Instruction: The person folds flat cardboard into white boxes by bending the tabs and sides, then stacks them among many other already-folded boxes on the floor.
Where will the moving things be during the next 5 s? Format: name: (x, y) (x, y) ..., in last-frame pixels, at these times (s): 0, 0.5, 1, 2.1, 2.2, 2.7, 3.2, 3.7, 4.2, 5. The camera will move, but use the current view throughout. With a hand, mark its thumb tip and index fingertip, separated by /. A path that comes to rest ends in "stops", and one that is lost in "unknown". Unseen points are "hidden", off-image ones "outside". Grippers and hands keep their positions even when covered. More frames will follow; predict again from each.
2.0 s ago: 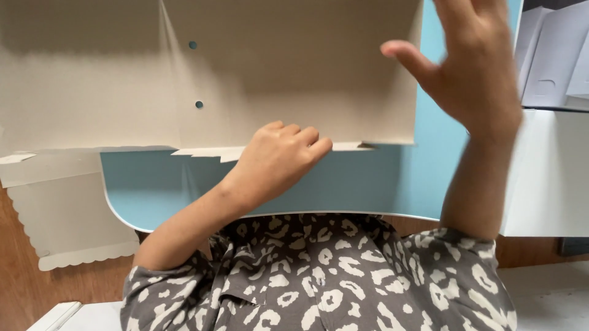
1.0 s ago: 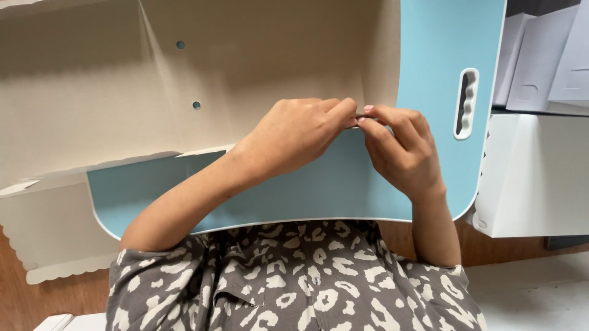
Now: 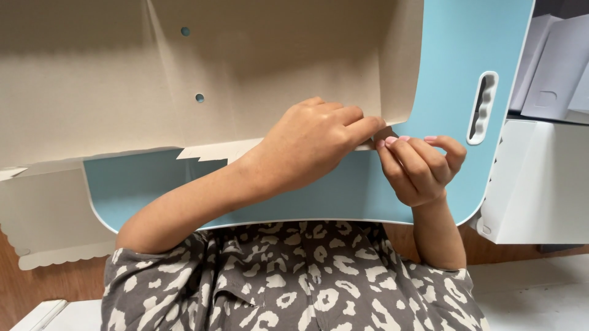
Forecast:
cardboard box with scalloped lid: (182, 69) (184, 70) (189, 70) (228, 62) (234, 63) (247, 58) (281, 69) stops
left hand: (362, 126)/(376, 127) (356, 125)/(364, 134) (361, 152)/(365, 123) (227, 119)/(234, 138) (225, 126)/(231, 143) (265, 115)/(246, 128) (304, 134)/(304, 143) (303, 134)/(297, 154) (308, 130)/(302, 146) (313, 135)/(322, 139)
right hand: (391, 134)/(382, 145) (383, 130)/(377, 144) (388, 130)/(379, 134) (313, 139)/(305, 141) (322, 130)/(316, 134) (325, 132)/(321, 142) (328, 152)/(325, 162) (326, 152)/(324, 162) (323, 143)/(323, 154) (336, 134)/(345, 137)

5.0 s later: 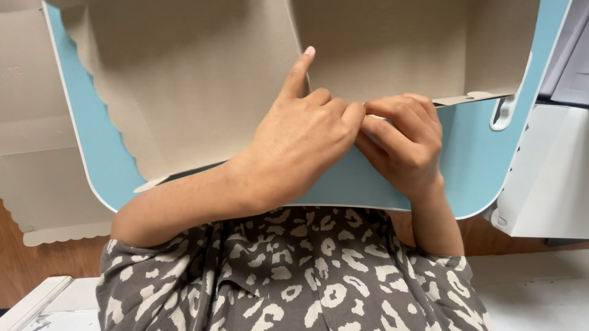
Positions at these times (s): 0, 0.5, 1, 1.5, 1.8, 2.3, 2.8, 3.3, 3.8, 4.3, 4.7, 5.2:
cardboard box with scalloped lid: (299, 46) (340, 72) (334, 54) (376, 43) (381, 43) (380, 33) (375, 39) (370, 39) (368, 40) (382, 40) (387, 41) (383, 43)
left hand: (327, 121)/(336, 126) (245, 102)/(256, 98) unknown
right hand: (353, 121)/(362, 125) (515, 100)/(488, 101) (373, 92)/(383, 107) (361, 138)/(368, 112) (409, 97)/(409, 106) (402, 82)/(427, 79) (388, 118)/(366, 112) (346, 111)/(343, 122) (352, 110)/(350, 120) (384, 115)/(375, 122) (393, 98)/(386, 110) (386, 111)/(376, 119)

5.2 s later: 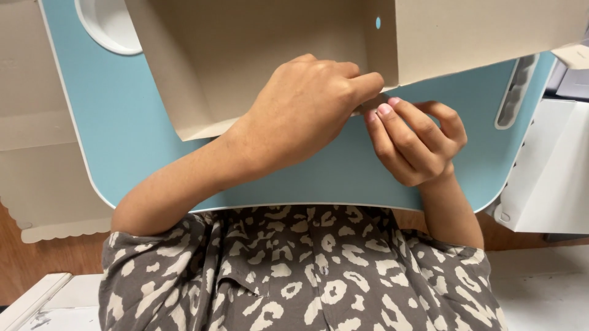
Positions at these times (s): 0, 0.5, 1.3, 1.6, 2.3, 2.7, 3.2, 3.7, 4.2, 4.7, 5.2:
cardboard box with scalloped lid: (377, 35) (374, 33) (403, 24) (408, 22) (407, 26) (413, 23) (419, 20) (424, 19) (427, 17) (439, 20) (355, 13)
left hand: (346, 94)/(351, 105) (352, 106)/(367, 100) (255, 102)/(253, 94) (290, 102)/(295, 101) (307, 115)/(294, 115) (293, 119)/(306, 138) (301, 118)/(305, 131) (309, 101)/(314, 115) (284, 95)/(291, 117) (289, 103)/(286, 119) (149, 90)/(180, 67)
right hand: (381, 106)/(371, 115) (382, 87)/(376, 87) (407, 84)/(399, 70) (308, 123)/(304, 127) (329, 143)/(326, 153) (330, 131)/(330, 143) (332, 118)/(329, 127) (351, 112)/(344, 126) (325, 79)/(340, 98) (325, 103)/(340, 99) unknown

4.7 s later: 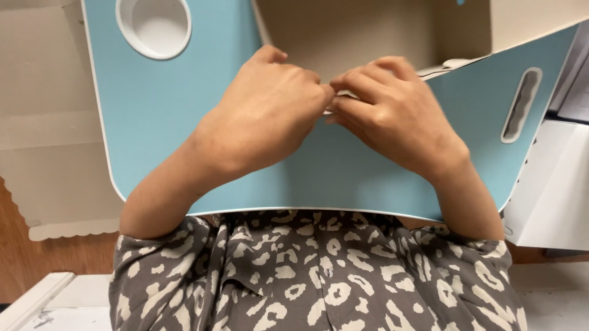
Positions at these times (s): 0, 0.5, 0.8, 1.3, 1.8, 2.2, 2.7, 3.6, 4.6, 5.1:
cardboard box with scalloped lid: (442, 26) (362, 20) (291, 11) outside outside outside (237, 91) (243, 99) (248, 94) (251, 102)
left hand: (298, 105)/(294, 119) (166, 88)/(196, 68) (245, 98)/(237, 16) (395, 30)/(410, 43) (382, 23)/(400, 22) (428, 19)/(419, 18) (371, 95)/(361, 103) (378, 108)/(379, 117) (383, 111)/(387, 119) (385, 103)/(404, 106)

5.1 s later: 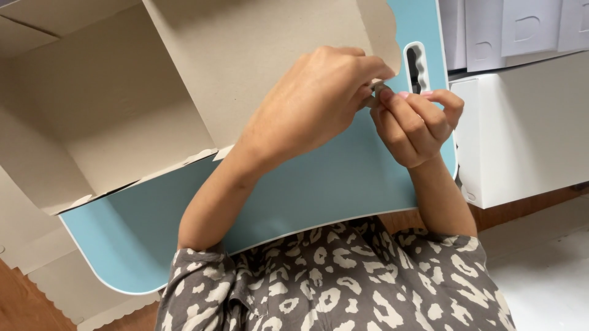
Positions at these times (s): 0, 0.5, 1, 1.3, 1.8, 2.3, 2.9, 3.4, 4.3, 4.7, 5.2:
cardboard box with scalloped lid: (179, 72) (187, 37) outside outside outside outside (338, 29) (490, 108) (568, 99) hidden (544, 57)
left hand: (358, 87)/(377, 90) (362, 84)/(363, 86) (404, 76)/(413, 93) (412, 91)/(422, 91) (365, 101)/(386, 90) (289, 165)/(299, 171) (113, 93)/(117, 117) (318, 269)/(324, 239) (312, 227)/(364, 243) (283, 243)/(318, 242) (286, 232)/(301, 248)
right hand: (388, 92)/(385, 107) (394, 91)/(387, 106) (420, 83)/(400, 98) (421, 75)/(420, 89) (380, 110)/(388, 114) (441, 77)/(458, 61) (315, 191)/(314, 198) (331, 239)/(329, 217) (349, 224)/(351, 236) (320, 237)/(316, 253) (340, 218)/(334, 234)

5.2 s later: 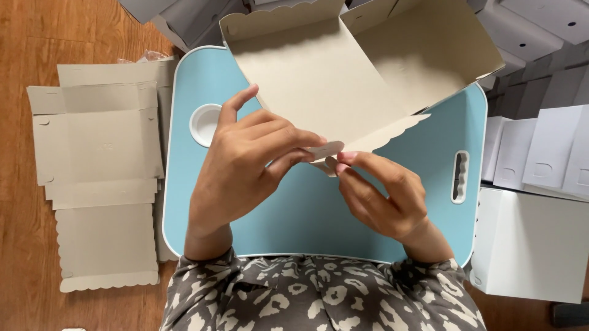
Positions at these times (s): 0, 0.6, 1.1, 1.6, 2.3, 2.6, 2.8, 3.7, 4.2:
cardboard box with scalloped lid: (366, 66) (362, 68) (365, 65) (365, 64) (361, 78) (337, 80) (291, 91) (328, 127) (335, 95)
left hand: (313, 149)/(317, 147) (301, 150)/(320, 157) (294, 152)/(324, 158) (318, 157)/(335, 160) (301, 172)/(328, 163) (236, 133)/(235, 137) (139, 76)/(133, 81) (266, 15)/outside (263, 20)/outside
right hand: (345, 165)/(342, 171) (341, 169)/(336, 179) (338, 167)/(335, 176) (346, 159)/(342, 173) (324, 183)/(330, 148) (401, 124)/(416, 85) (439, 100)/(458, 61) (394, 66)/(386, 36) (423, 69)/(435, 53)

